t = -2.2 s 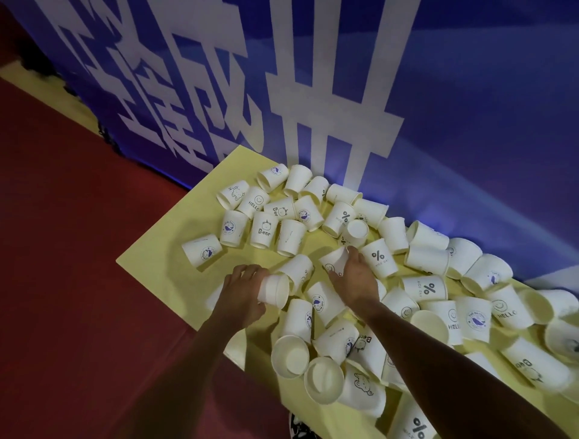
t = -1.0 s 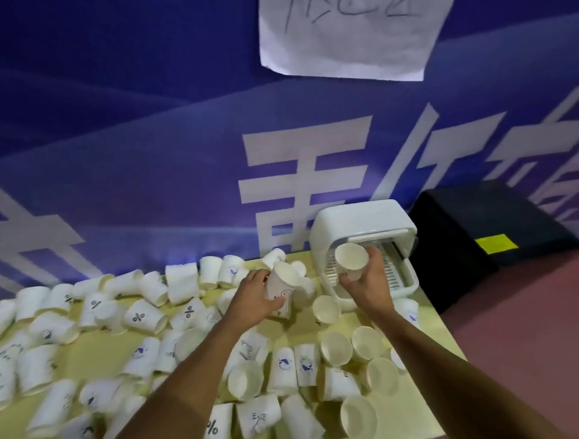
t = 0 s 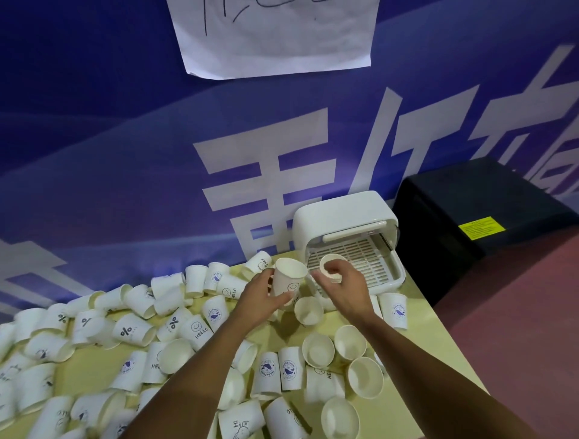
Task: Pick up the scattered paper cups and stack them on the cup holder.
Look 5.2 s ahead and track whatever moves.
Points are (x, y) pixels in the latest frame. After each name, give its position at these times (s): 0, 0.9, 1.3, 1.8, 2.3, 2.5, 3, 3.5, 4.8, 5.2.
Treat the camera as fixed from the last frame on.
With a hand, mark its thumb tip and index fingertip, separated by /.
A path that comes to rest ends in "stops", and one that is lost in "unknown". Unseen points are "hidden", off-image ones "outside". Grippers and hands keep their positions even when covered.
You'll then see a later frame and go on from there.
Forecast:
white paper cup with smiley print: (289, 279) (339, 253) (335, 268) (322, 274) hidden hidden hidden hidden hidden hidden
left hand: (294, 290)/(280, 271) (284, 305)/(278, 285) (278, 305)/(269, 285) (185, 329)/(175, 310) (10, 436)/outside outside outside outside outside outside
right hand: (313, 271)/(324, 265) (325, 266)/(346, 245) (324, 270)/(347, 246) (218, 304)/(234, 275) (52, 395)/(75, 348) (5, 433)/(30, 383) outside outside outside outside

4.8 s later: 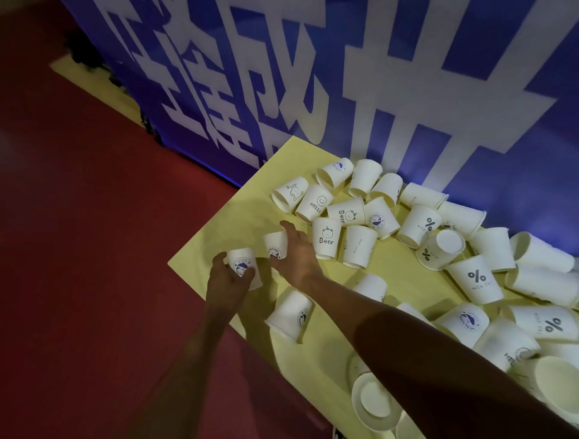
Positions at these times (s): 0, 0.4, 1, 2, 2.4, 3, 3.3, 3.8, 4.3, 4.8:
white paper cup with blue logo: (242, 267) (302, 232) outside outside outside outside outside outside hidden hidden
white paper cup with blue logo: (277, 246) (350, 221) outside outside outside hidden hidden hidden hidden hidden
left hand: (251, 268)/(224, 252) (317, 244)/(294, 216) outside outside outside outside outside outside outside outside
right hand: (272, 258)/(283, 222) (344, 243)/(369, 212) outside outside outside unknown

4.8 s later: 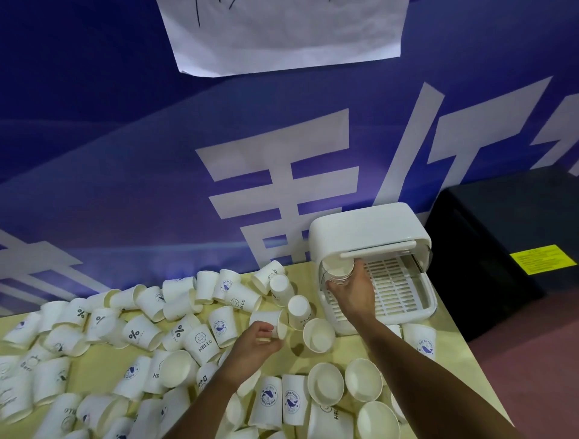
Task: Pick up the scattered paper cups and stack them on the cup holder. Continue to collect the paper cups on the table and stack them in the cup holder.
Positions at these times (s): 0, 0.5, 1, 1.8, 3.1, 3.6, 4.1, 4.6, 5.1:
white paper cup: (177, 369) (177, 369) (177, 369) (177, 369) (167, 361) (220, 329) (341, 301) (344, 304) (342, 308)
white paper cup with small print: hidden hidden hidden (134, 438) (134, 404) (181, 357) (252, 335) (271, 332) (267, 331)
left hand: (284, 341)/(276, 330) (276, 345)/(269, 334) (269, 348)/(261, 335) (148, 408)/(140, 392) (141, 391)/(126, 378) (169, 340)/(163, 337) (240, 333)/(237, 330) (260, 339)/(262, 344) (261, 342)/(267, 340)
right hand: (325, 281)/(346, 264) (325, 277)/(341, 266) (328, 310)/(343, 292) (178, 385)/(192, 348) (167, 378)/(179, 338) (212, 341)/(234, 304) (331, 313)/(352, 288) (337, 318)/(356, 295) (340, 319)/(357, 299)

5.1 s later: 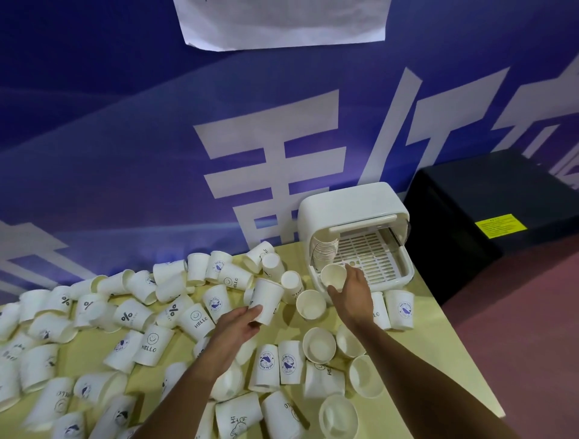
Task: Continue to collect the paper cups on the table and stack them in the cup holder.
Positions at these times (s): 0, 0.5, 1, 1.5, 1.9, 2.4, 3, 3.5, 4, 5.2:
white paper cup with small print: (265, 300) (292, 292) (335, 265) (332, 275) (331, 274) (329, 273) (333, 273) (333, 273) (333, 273) hidden
white paper cup with blue logo: (174, 379) (174, 379) (174, 379) (174, 379) (174, 379) (174, 379) (174, 379) (171, 388) (180, 381) (260, 293)
white paper cup with HELLO smiley: (195, 321) (195, 321) (195, 321) (195, 321) (195, 321) (195, 321) (195, 321) (195, 321) (192, 319) (322, 263)
left hand: (261, 310)/(264, 309) (286, 309)/(282, 294) (266, 321)/(265, 313) (262, 323)/(260, 316) (264, 321)/(262, 314) (254, 325)/(252, 319) (165, 362)/(157, 358) (169, 381)/(154, 370) (184, 372)/(164, 361) (257, 289)/(250, 286)
right hand: (331, 288)/(345, 269) (283, 295)/(296, 280) (324, 279)/(341, 257) (324, 285)/(342, 267) (322, 286)/(338, 267) (316, 287)/(328, 265) (206, 329)/(216, 297) (181, 347)/(195, 318) (187, 332)/(193, 305) (312, 282)/(334, 247)

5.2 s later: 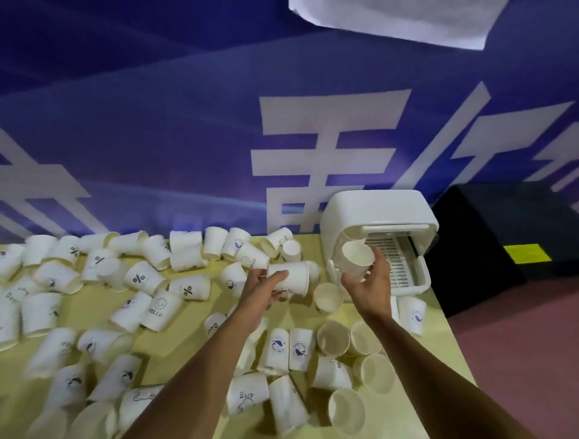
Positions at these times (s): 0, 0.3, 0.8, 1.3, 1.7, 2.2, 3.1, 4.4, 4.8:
white paper cup with blue logo: (289, 278) (297, 280) (296, 282) (331, 281) (365, 261) (357, 266) (344, 273) stops
white paper cup with HELLO smiley: (355, 259) (368, 256) (358, 269) (361, 267) hidden hidden hidden hidden hidden
white paper cup with Beer print: outside outside outside outside outside outside outside (1, 324) (21, 294)
white paper cup with faint print: (41, 314) (41, 314) (41, 314) (41, 314) (41, 314) (41, 314) (41, 314) (36, 311) (65, 270)
left hand: (286, 273)/(275, 269) (295, 281)/(283, 280) (291, 289)/(282, 286) (319, 291)/(311, 282) (303, 293)/(297, 288) (287, 294)/(281, 290) (85, 311)/(77, 310) (16, 324)/outside (32, 300)/(14, 296)
right hand: (341, 276)/(368, 246) (354, 269)/(379, 245) (353, 276)/(369, 261) (332, 271)/(345, 260) (353, 268)/(376, 248) (347, 271)/(372, 250) (152, 275)/(164, 247) (19, 320)/(59, 302) (57, 287)/(82, 263)

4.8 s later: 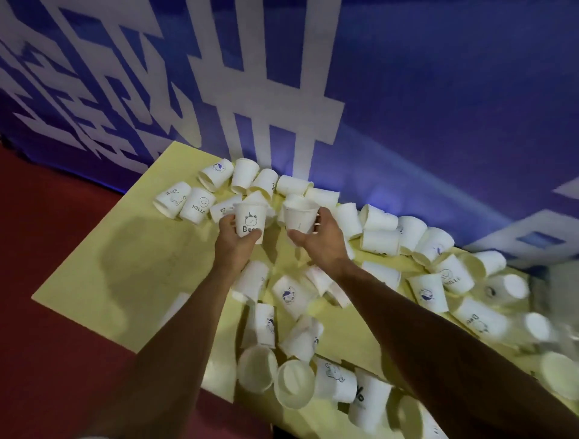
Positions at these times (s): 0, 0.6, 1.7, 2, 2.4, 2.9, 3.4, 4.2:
white paper cup with Beer print: (251, 221) (517, 301) outside outside outside outside outside hidden
white paper cup with faint print: (300, 217) outside outside outside hidden hidden hidden hidden
left hand: (258, 231)/(239, 218) (494, 309)/(471, 269) (570, 379)/(549, 337) outside/(573, 336) outside (576, 380)/(551, 345) (550, 349)/(527, 317) (251, 268)/(235, 252)
right hand: (289, 231)/(308, 213) (566, 334)/outside outside outside outside outside outside (304, 253)/(315, 222)

